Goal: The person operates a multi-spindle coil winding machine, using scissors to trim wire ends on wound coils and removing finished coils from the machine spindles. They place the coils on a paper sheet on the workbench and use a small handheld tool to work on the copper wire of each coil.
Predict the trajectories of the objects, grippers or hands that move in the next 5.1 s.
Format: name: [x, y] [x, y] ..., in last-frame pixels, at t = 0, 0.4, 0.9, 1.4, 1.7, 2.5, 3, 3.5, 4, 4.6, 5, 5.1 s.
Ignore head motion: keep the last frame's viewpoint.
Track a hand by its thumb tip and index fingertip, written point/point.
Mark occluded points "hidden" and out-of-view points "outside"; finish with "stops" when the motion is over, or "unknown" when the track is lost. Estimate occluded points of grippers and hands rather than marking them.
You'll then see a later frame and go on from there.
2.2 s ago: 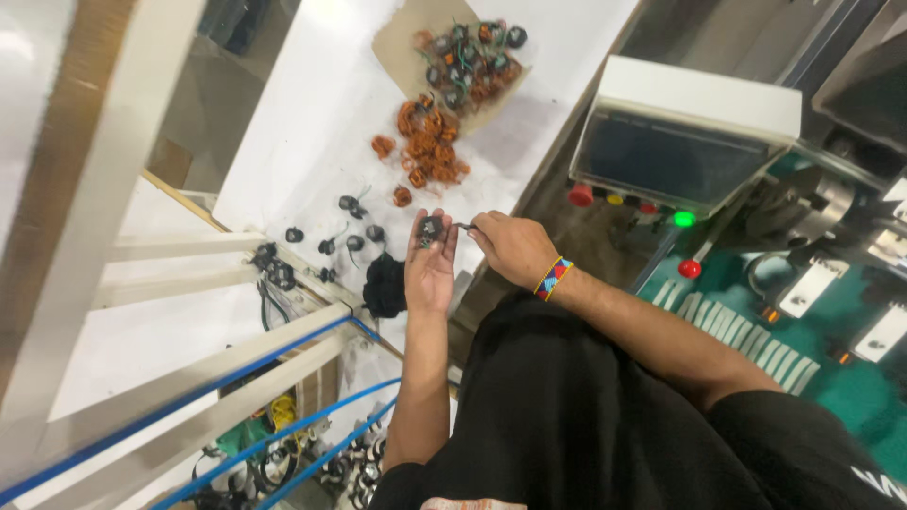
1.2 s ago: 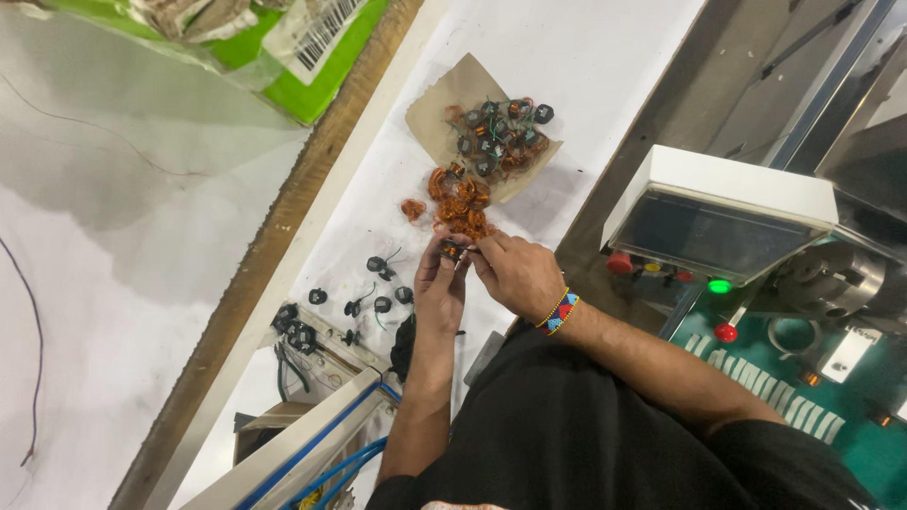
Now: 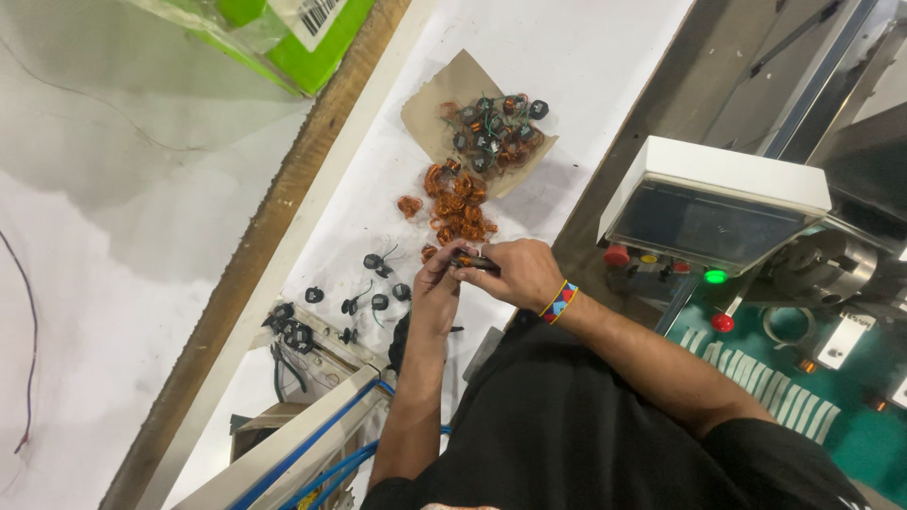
black cutter blade: [483, 264] [494, 246] [458, 234] [484, 243] [491, 259] [492, 274] [435, 287] [518, 276] [467, 263] stops
black plastic bobbin with green lead: [461, 259] [470, 241] [394, 242] [459, 251] [464, 259] [482, 282] [429, 296] hidden hidden hidden hidden hidden
small copper wire bundle: [466, 262] [481, 246] [428, 253] stops
left hand: [458, 268]/[461, 245] [471, 249]/[470, 228] [400, 252]/[388, 232] [457, 264]/[445, 240] [458, 268]/[453, 247] [443, 271]/[452, 257] [366, 271]/[348, 257] [421, 285]/[399, 269] [387, 289]/[372, 277] [649, 383]/[640, 363] [697, 426]/[677, 403] [701, 427]/[682, 405]
right hand: [464, 279]/[493, 273] [474, 257]/[498, 263] [457, 257]/[465, 230] [465, 268]/[463, 236] [475, 268]/[482, 254] [483, 288]/[482, 267] [434, 304]/[436, 287] [509, 292]/[504, 269] [502, 305]/[488, 286] [771, 462]/[775, 441] outside outside

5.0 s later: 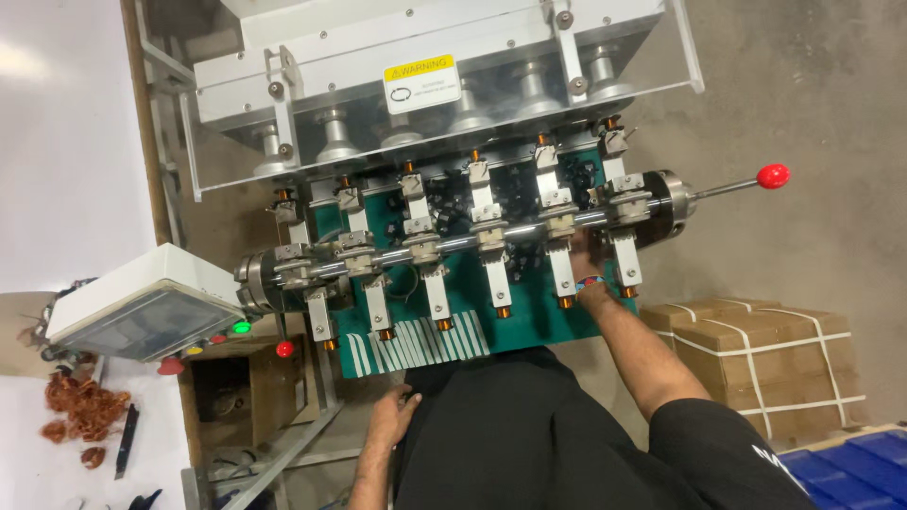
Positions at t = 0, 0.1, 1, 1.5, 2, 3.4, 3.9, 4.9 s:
black-handled scissors: hidden hidden [721, 211] [667, 182] [702, 191] [534, 203] [491, 219] [360, 242]
left hand: [423, 392]/[412, 382] [429, 389]/[417, 380] [559, 264]/[560, 259] [591, 154]/[574, 162] [591, 164]/[574, 170] [453, 196]/[440, 204] [430, 198]/[423, 204] [297, 221]/[290, 230]
right hand: [552, 247]/[551, 217] [554, 239]/[553, 211] [729, 229]/[734, 188] [679, 191]/[673, 157] [714, 201]/[697, 162] [560, 226]/[547, 181] [509, 234]/[501, 197] [383, 267]/[375, 221]

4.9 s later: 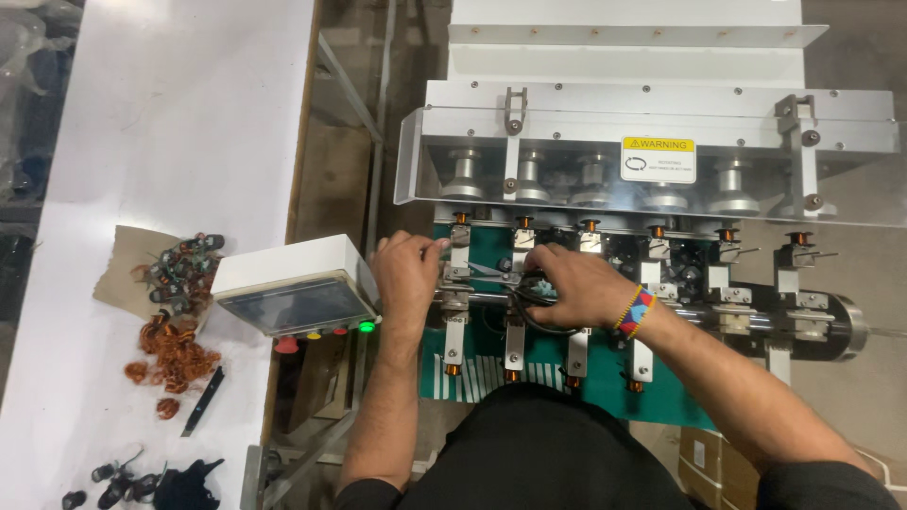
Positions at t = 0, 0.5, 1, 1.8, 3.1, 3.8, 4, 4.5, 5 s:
black-handled scissors: [513, 280] [609, 385] hidden hidden hidden hidden hidden hidden hidden
wound copper coil on black bobbin: [773, 400] [773, 400] [773, 400] hidden hidden [574, 404] [566, 388] [532, 421] [563, 415]
white tape strip: hidden hidden hidden hidden [581, 393] [581, 393] [581, 393] [577, 396] [584, 451]
left hand: [452, 243]/[440, 249] [467, 248]/[454, 253] [562, 261]/[545, 240] [757, 389]/[778, 376] [638, 462]/[656, 437] [570, 417]/[572, 390] [563, 398]/[559, 374] [534, 430]/[524, 405] [562, 427]/[567, 400]
right hand: [533, 312]/[532, 265] [620, 401]/[610, 369] [684, 328]/[697, 302] [690, 418]/[691, 401] [645, 420]/[648, 458] [578, 443]/[575, 440] [562, 431]/[561, 431] [561, 370]/[562, 367] [572, 415]/[574, 396]

